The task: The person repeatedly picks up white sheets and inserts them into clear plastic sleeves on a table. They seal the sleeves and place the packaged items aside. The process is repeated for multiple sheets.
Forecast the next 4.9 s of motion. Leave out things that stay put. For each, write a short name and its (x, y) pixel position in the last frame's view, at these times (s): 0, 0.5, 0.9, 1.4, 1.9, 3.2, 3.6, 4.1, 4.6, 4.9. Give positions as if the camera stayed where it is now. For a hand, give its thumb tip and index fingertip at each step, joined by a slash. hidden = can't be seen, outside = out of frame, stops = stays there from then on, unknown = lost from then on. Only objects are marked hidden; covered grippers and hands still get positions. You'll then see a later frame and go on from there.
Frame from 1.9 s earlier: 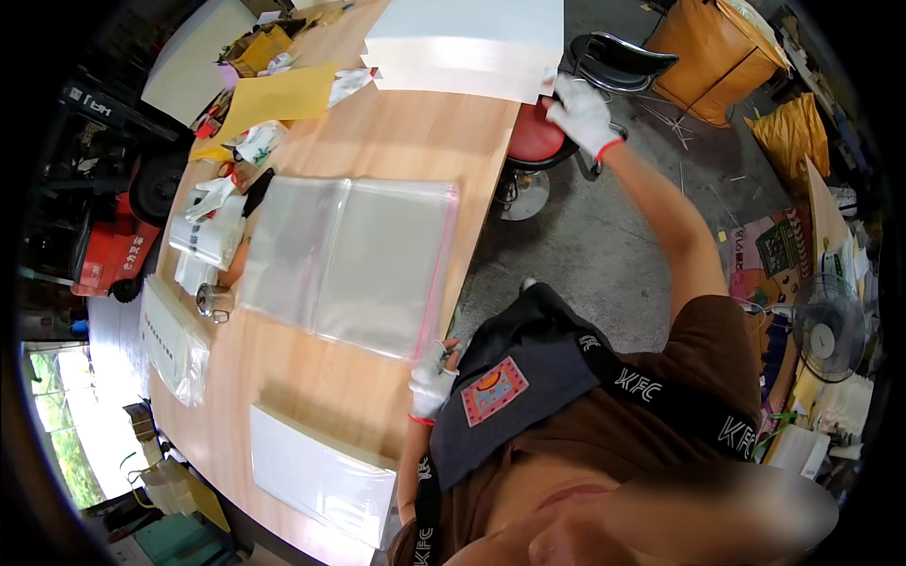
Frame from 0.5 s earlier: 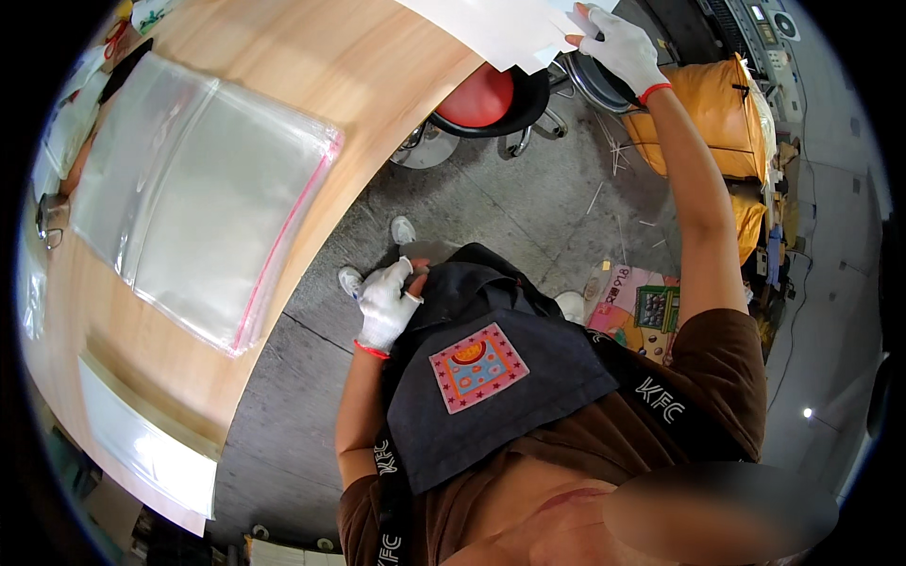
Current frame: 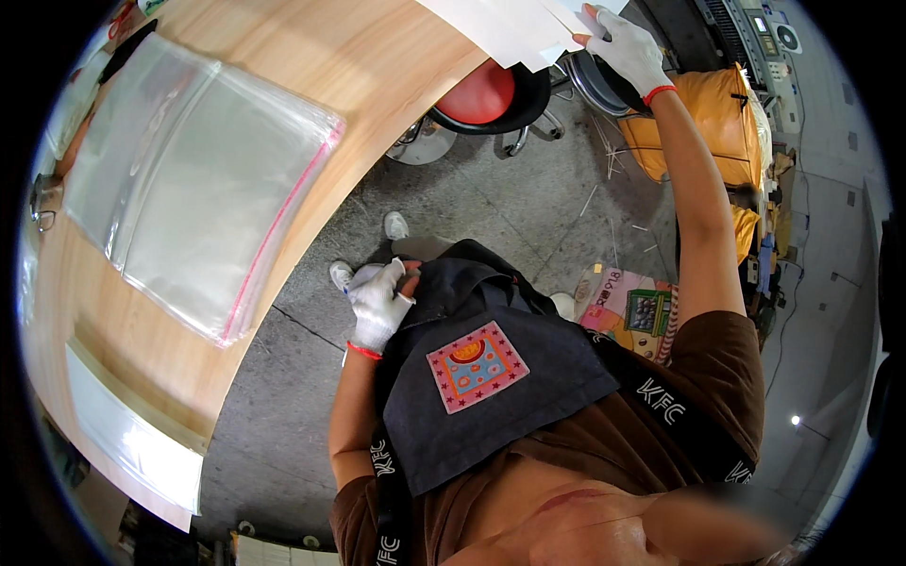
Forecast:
stack of white sheets: (555, 8) outside outside outside (577, 18) (546, 28) (535, 44) (423, 200) (375, 237) (380, 255)
clear plastic sleeve: (195, 184) (195, 184) (195, 184) (195, 184) (195, 184) (195, 184) (195, 184) (195, 184) (195, 184) (175, 177)
left hand: (412, 281)/(411, 268) (437, 251)/(441, 234) outside/(540, 6) (525, 10)/(530, 4) (497, 37)/(501, 37) (499, 62)/(498, 53) (537, 143)/(496, 94) (430, 294)/(433, 264) (231, 268)/(216, 251) (200, 253)/(198, 245)
right hand: (583, 37)/(595, 10) (593, 35)/(591, 6) (597, 29)/(595, 3) (575, 8)/(560, 7) (613, 155)/(599, 180) (605, 1)/(596, 17) (607, 22)/(601, 11) (498, 121)/(493, 98) (420, 148)/(437, 129) (399, 163)/(426, 136)

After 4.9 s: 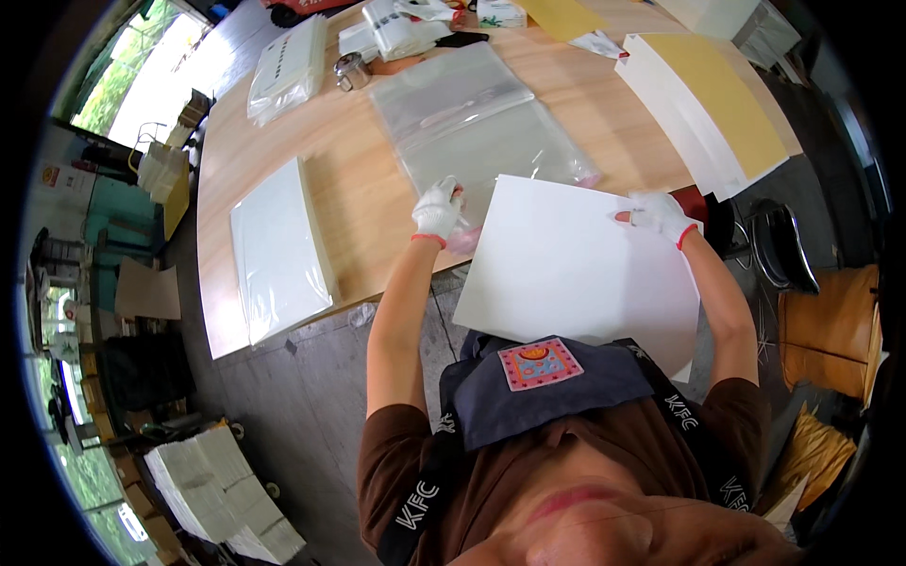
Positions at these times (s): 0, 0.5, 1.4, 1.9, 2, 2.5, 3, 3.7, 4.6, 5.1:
stack of white sheets: (580, 269) (581, 265) (581, 240) (572, 229) (571, 228) (473, 233) (477, 261) (462, 257) (405, 183) (417, 186)
clear plastic sleeve: (474, 139) (472, 137) (463, 141) (467, 144) (467, 142) (425, 129) (426, 156) (445, 218) (409, 186) (418, 191)
left hand: (457, 195)/(457, 190) (452, 213)/(450, 203) (454, 222)/(442, 212) (473, 241)/(491, 238) (488, 237)/(496, 222) (377, 223)/(386, 223) (388, 244)/(395, 242) (396, 299)/(404, 302) (375, 324)/(381, 306) (399, 330)/(408, 331)
right hand: (619, 219)/(640, 214) (623, 216)/(640, 214) (641, 217)/(646, 220) (640, 207)/(641, 208) (635, 203)/(637, 205) (543, 222)/(557, 224) (539, 187)/(534, 180) (549, 237)/(548, 239) (527, 270)/(533, 266) (541, 236)/(547, 229)

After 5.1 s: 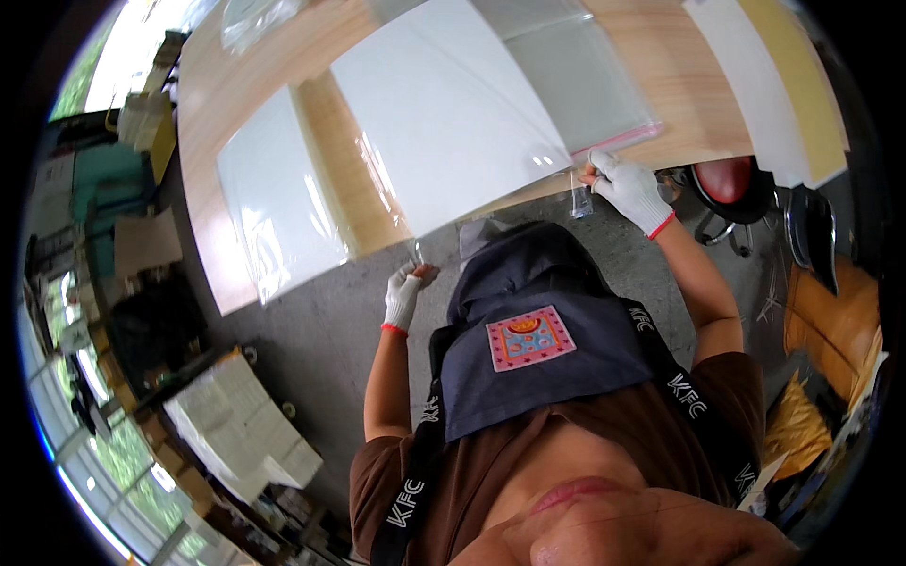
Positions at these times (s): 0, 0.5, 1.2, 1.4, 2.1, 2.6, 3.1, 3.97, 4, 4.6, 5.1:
stack of white sheets: (446, 113) (445, 118) (445, 118) (445, 118) (447, 109) (456, 131) (445, 132) (298, 175) (292, 179) (276, 191) (276, 191)
clear plastic sleeve: (446, 116) (451, 109) (452, 116) (450, 107) (446, 107) (455, 128) (445, 130) (299, 174) (293, 178) (276, 191) (276, 191)
thin adhesive backing strip: hidden hidden (468, 249) (736, 197) hidden hidden hidden hidden hidden hidden hidden
left hand: (421, 267)/(430, 267) (428, 261)/(432, 256) (429, 256)/(434, 252) (429, 257)/(424, 252) (431, 251)/(425, 251) (405, 242)/(414, 243) (413, 228)/(410, 221) (269, 276)/(270, 262) (259, 280)/(262, 266) (240, 270)/(216, 268) (485, 124)/(483, 96)
right hand: (591, 183)/(598, 174) (498, 208)/(483, 182) (518, 246)/(515, 241) (743, 222)/(745, 209) (576, 186)/(557, 169) (573, 179)/(583, 180) (566, 159)/(575, 156) (398, 191)/(399, 176) (383, 195)/(384, 179) (420, 164)/(415, 157) (768, 70)/(778, 72)

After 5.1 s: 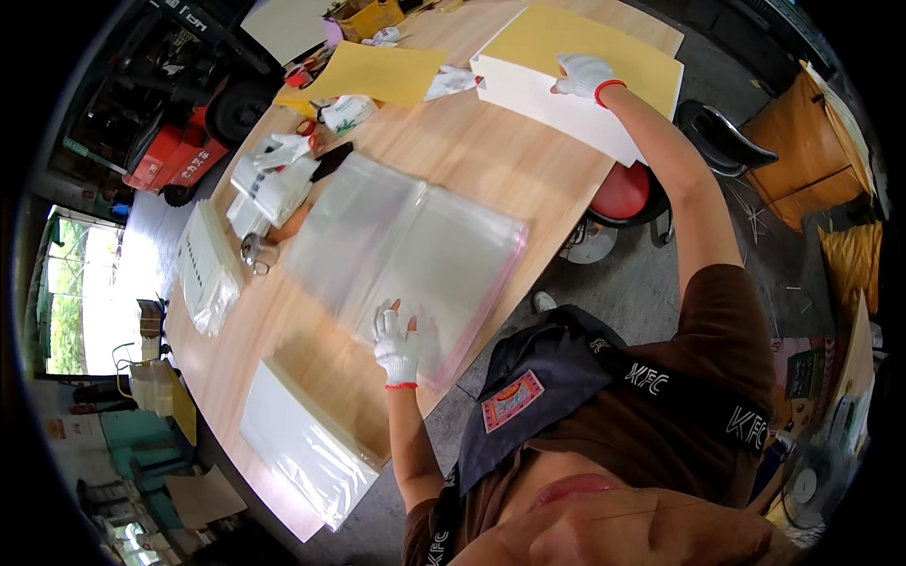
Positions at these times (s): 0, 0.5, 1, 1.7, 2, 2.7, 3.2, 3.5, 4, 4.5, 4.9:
yellow paper sheet: (587, 59) (581, 47) (444, 9) (381, 72) stops
stack of white sheets: hidden hidden (578, 61) (578, 61) (578, 61) (585, 63) (617, 107) (654, 147) (628, 155) (619, 201) (580, 269)
left hand: (412, 324)/(397, 306) (419, 315)/(403, 300) (426, 318)/(409, 304) (428, 316)/(411, 305) (417, 312)/(402, 302) (408, 304)/(396, 293) (581, 160)/(600, 159) (607, 167)/(609, 169) (607, 180)/(610, 181) (647, 293)/(638, 273) (589, 361)/(587, 334)
right hand: (559, 85)/(568, 75) (565, 77)/(568, 73) (407, 30)/(406, 27) (353, 104)/(354, 99) (417, 197)/(406, 188) (656, 117)/(652, 136) (693, 175)/(690, 196) (721, 223)/(711, 248) (670, 98)/(669, 100) (664, 153)/(659, 150) (621, 213)/(621, 210)

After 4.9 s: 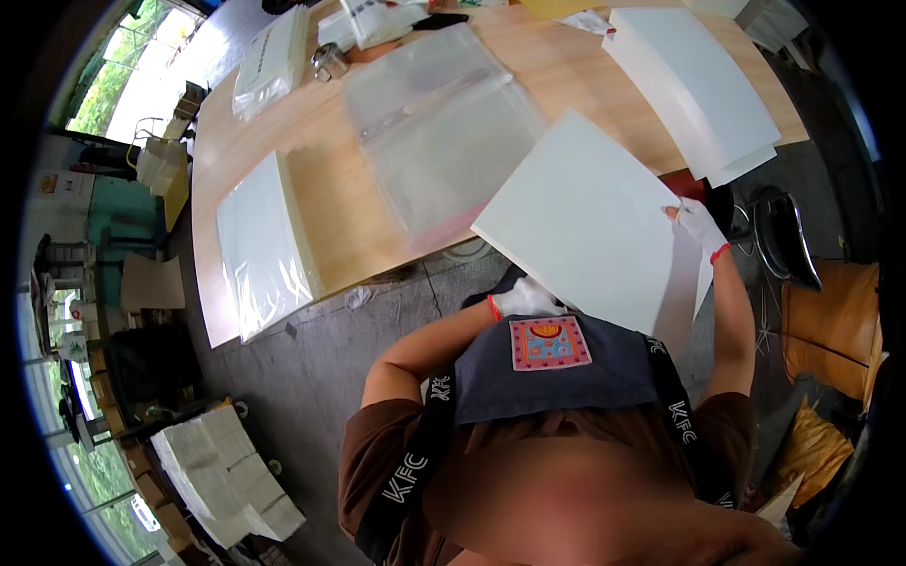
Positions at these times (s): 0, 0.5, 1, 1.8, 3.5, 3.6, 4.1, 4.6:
stack of white sheets: (602, 233) (558, 273) (548, 272) (558, 254) (444, 236) (454, 252) stops
clear plastic sleeve: (442, 130) (442, 130) (445, 125) (439, 128) (397, 148) (408, 159) (414, 152) (420, 181)
left hand: (561, 314)/(574, 291) (435, 227)/(435, 202) (445, 213)/(444, 200) (409, 232)/(410, 221) (355, 207)/(362, 209) (362, 229)/(370, 233) (365, 233)/(372, 231) (377, 278)/(389, 279)
right hand: (666, 211)/(666, 211) (611, 235)/(624, 223) (597, 224)/(615, 217) (610, 212)/(615, 213) (516, 216)/(531, 217) (514, 222)/(522, 212) (511, 167)/(513, 180) (532, 223)/(523, 228)

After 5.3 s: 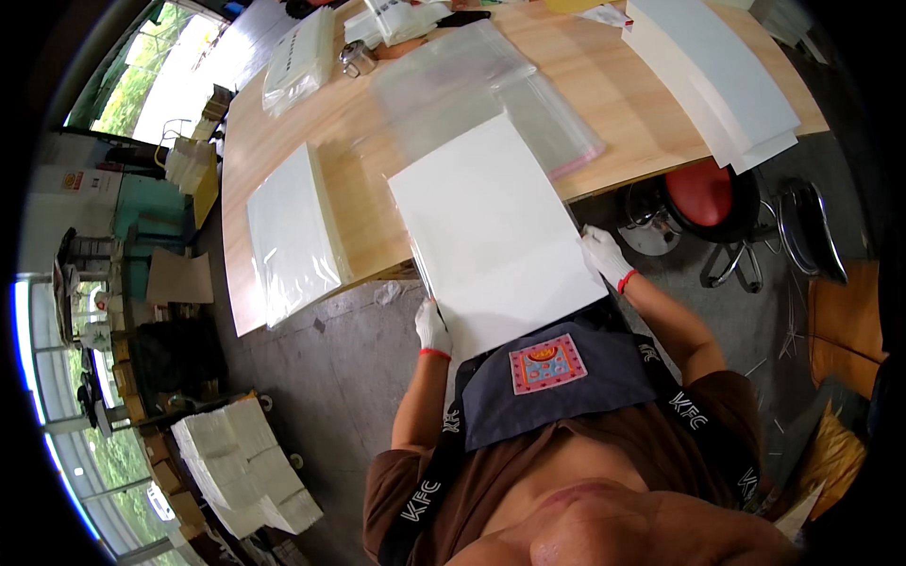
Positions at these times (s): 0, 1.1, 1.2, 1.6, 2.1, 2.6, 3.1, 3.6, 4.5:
stack of white sheets: (493, 229) (442, 149) (442, 147) (454, 154) (454, 157) (454, 157) (452, 154) (454, 157) (454, 184)
clear plastic sleeve: (478, 205) (448, 153) (447, 151) (457, 161) (461, 161) (457, 162) (456, 157) (458, 159) (458, 189)
left hand: (431, 294)/(439, 290) (413, 277)/(415, 272) (414, 270)/(416, 268) (436, 295)/(445, 294) (442, 288)/(449, 291) (450, 290)/(457, 292) (414, 219)/(404, 220) (408, 223)/(410, 222) (444, 311)/(451, 312)
right hand: (581, 233)/(581, 239) (562, 220)/(566, 226) (561, 218)/(563, 221) (578, 206)/(581, 196) (490, 235)/(473, 210) (448, 275)/(447, 269) (553, 157)/(562, 143) (556, 163)/(566, 153) (452, 308)/(456, 307)

